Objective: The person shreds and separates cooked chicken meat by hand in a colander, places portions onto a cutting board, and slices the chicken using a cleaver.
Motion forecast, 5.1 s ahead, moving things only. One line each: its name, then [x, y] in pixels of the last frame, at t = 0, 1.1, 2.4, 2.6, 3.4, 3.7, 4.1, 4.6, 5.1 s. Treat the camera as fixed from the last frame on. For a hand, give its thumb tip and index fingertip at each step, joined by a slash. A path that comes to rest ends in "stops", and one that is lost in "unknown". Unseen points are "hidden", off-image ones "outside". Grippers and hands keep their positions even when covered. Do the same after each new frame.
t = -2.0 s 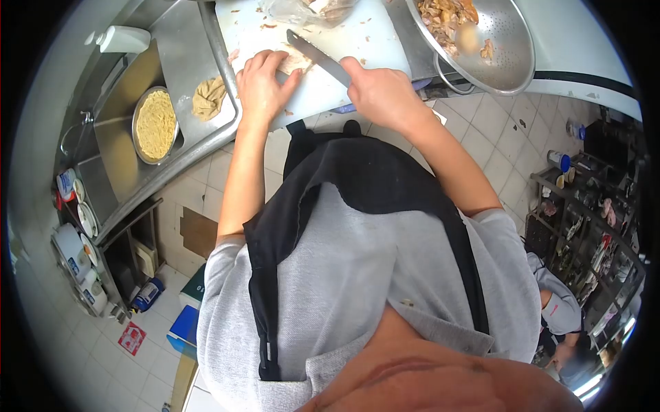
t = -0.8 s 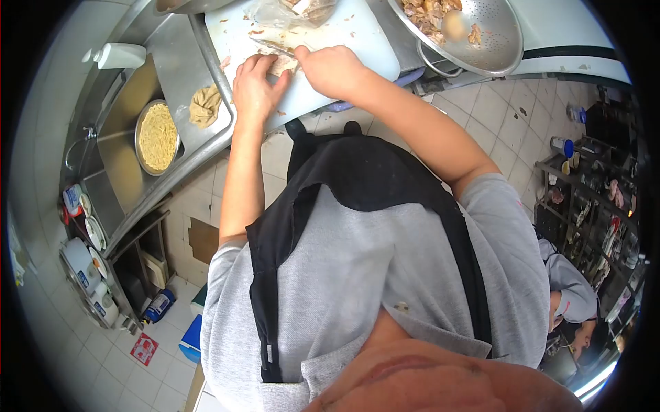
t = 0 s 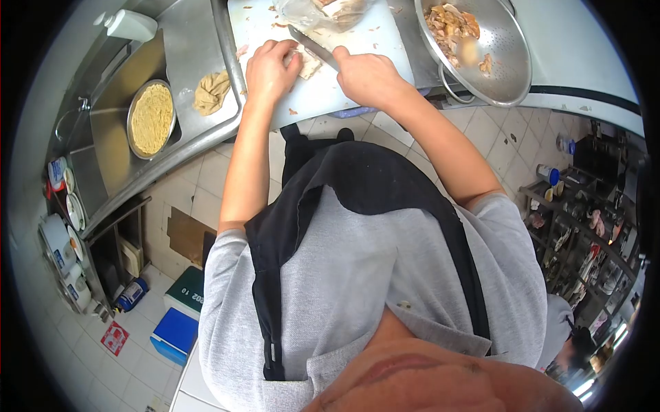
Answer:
steel cleaver: [320, 51] [329, 66] [317, 64] [317, 67] [314, 69] [302, 54] [305, 67] [307, 68] [296, 48]
left hand: [298, 56]/[294, 47] [303, 68]/[294, 57] [299, 71]/[291, 62] [298, 69]/[290, 61] [297, 70]/[288, 62] [296, 70]/[287, 62] [294, 69]/[285, 63] [292, 73]/[285, 67] [290, 75]/[286, 67]
right hand: [346, 73]/[347, 62] [361, 91]/[360, 79] [347, 86]/[349, 76] [350, 92]/[350, 81] [344, 91]/[344, 80] [332, 75]/[329, 65] [335, 88]/[336, 77] [337, 89]/[337, 80] [324, 68]/[325, 58]

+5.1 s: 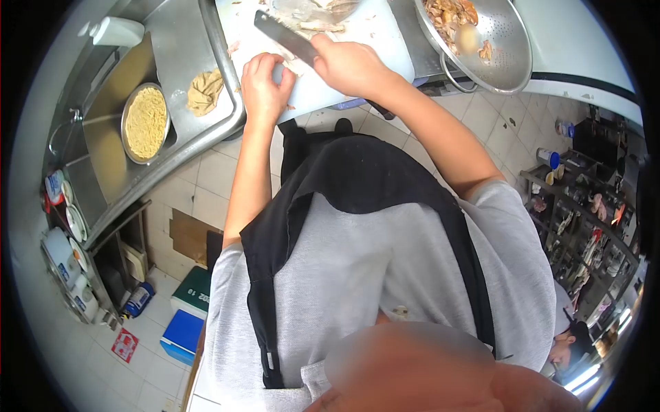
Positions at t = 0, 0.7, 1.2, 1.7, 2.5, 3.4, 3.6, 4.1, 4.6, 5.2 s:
steel cleaver: [291, 41] [373, 27] [374, 27] [373, 27] [375, 23] [379, 18] [378, 17] [389, 15] [388, 16] [400, 32]
pale cooked chicken portion: [301, 51] [321, 37] [318, 22] [467, 267] outside hidden hidden hidden hidden hidden
chicken chunk with browned skin: hidden outside outside outside outside outside outside outside [356, 10] [362, 13]
clear plastic bag with chicken: [315, 9] [315, 9] [315, 9] [315, 9] [315, 9] [315, 9] [315, 9] outside outside outside
left hand: [286, 70]/[281, 61] [311, 50]/[317, 28] [318, 39]/[309, 25] [420, 224]/[452, 203] outside outside [349, 6]/outside [353, 11]/outside [345, 59]/[352, 34] [355, 27]/[340, 5]
right hand: [321, 60]/[322, 50] [376, 46]/[380, 47] [378, 43]/[379, 47] [379, 44]/[377, 44] [382, 47]/[391, 48] [385, 46]/[390, 44] [382, 45]/[384, 44] [385, 40]/[388, 42] [388, 41]/[389, 45] [408, 65]/[414, 61]

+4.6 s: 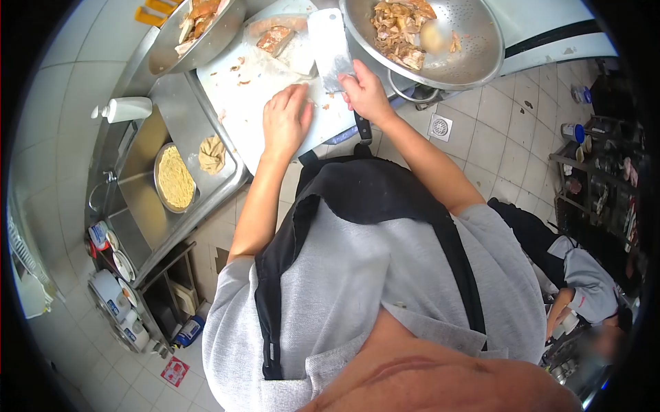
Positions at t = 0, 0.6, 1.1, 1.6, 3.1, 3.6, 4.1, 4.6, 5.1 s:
steel cleaver: [332, 51] [346, 64] [368, 92] [363, 97] [342, 100] [291, 82] [309, 57] [293, 103] [298, 124]
chicken chunk with browned skin: [301, 58] [311, 56] [299, 44] [260, 62] [244, 98] [262, 84] [229, 84] [246, 120] [260, 120]
clear plastic bag with chicken: [278, 43] [280, 37] [278, 35] [277, 42] [266, 61] [262, 57] [268, 48] [251, 84] [251, 84]
left hand: [308, 106]/[303, 83] [306, 74]/[291, 55] [308, 55]/[293, 56] [269, 71]/[249, 61] [246, 106]/[228, 92] [261, 104]/[254, 81] [226, 93]/[225, 82] [247, 135]/[230, 103] [265, 135]/[244, 103]
right hand: [339, 76]/[343, 78] [363, 94]/[368, 87] [389, 126]/[394, 116] [384, 133]/[388, 124] [367, 135]/[371, 123] [321, 98]/[321, 88] [336, 79]/[335, 66] [320, 124]/[322, 112] [326, 147]/[325, 133]

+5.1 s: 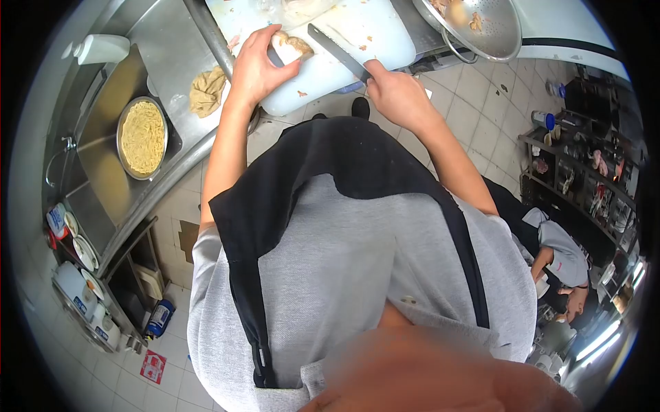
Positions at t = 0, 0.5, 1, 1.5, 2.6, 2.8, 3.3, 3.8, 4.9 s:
steel cleaver: [342, 56] [345, 54] [345, 56] [345, 55] [342, 44] [336, 43] [309, 27] [331, 39] [342, 55]
left hand: [295, 64]/[276, 26] [293, 69]/[278, 39] [301, 52]/[279, 32] [274, 46]/[265, 40] [294, 38]/[281, 34] [297, 38]/[280, 33] [297, 38]/[282, 35] [295, 37]/[282, 34] [292, 55]/[278, 45]
right hand: [371, 83]/[370, 70] [372, 83]/[373, 72] [372, 84]/[372, 73] [372, 84]/[374, 72] [376, 76]/[380, 66] [374, 72]/[377, 63] [352, 51]/[355, 46] [362, 60]/[365, 53] [374, 88]/[381, 81]

